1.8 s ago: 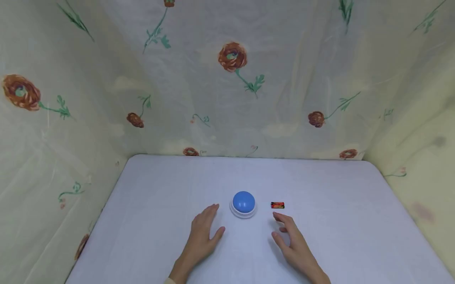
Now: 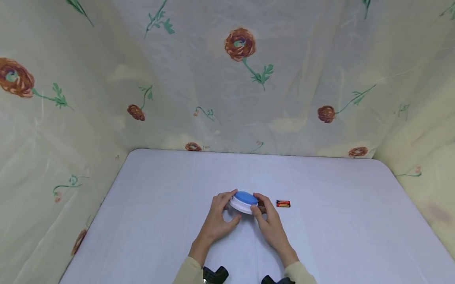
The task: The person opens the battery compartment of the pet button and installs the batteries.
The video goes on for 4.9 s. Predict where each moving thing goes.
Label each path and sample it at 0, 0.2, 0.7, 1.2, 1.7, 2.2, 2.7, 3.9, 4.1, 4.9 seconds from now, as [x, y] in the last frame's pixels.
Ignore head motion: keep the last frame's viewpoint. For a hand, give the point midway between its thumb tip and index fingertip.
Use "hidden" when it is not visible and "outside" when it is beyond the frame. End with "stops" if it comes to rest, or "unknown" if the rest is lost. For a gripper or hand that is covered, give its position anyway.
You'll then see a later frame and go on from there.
right hand: [260, 196] [261, 193] [262, 194] [263, 195] [265, 195] [264, 195] [254, 202] stops

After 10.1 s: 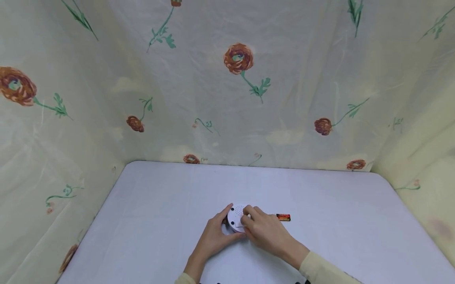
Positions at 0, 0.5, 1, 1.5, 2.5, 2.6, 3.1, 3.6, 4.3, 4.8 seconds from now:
white battery cover: [242, 222] [241, 222] [241, 222] [243, 227] [245, 235] [244, 237] [248, 244] [247, 256] [246, 272] [246, 273]
right hand: [252, 221] [252, 221] [252, 221] [255, 223] [257, 234] [257, 236] [260, 242] [260, 253] [256, 272] [256, 270]

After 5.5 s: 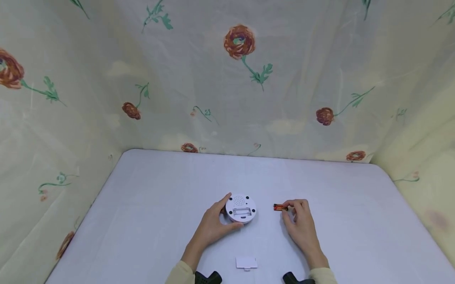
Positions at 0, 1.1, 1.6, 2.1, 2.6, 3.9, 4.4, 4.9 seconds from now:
red and black battery: [281, 209] [278, 213] [279, 208] [273, 208] [269, 209] [259, 212] [255, 212] [253, 212]
right hand: [288, 204] [286, 208] [286, 205] [282, 204] [278, 205] [267, 206] [262, 207] [260, 207]

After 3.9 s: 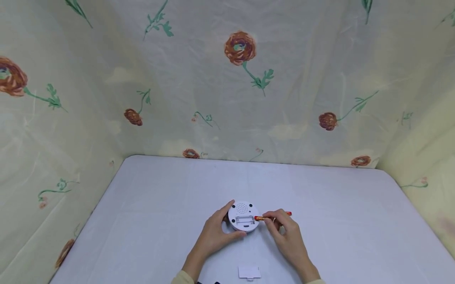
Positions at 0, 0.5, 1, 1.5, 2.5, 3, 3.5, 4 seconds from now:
red and black battery: [262, 219] [257, 219] [255, 219] [255, 218] [249, 218] stops
right hand: [270, 213] [265, 214] [263, 214] [264, 211] [263, 214] stops

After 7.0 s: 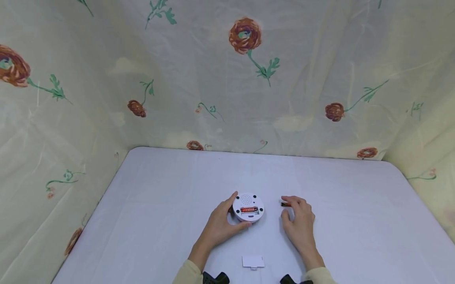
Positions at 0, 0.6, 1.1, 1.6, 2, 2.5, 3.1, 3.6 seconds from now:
red and black battery: [287, 204] [284, 206] [283, 205] [285, 204] [283, 207] [279, 207] [273, 207] [268, 209]
right hand: [289, 200] [286, 201] [285, 201] [289, 200] [291, 198] [288, 197] [283, 199] [279, 200]

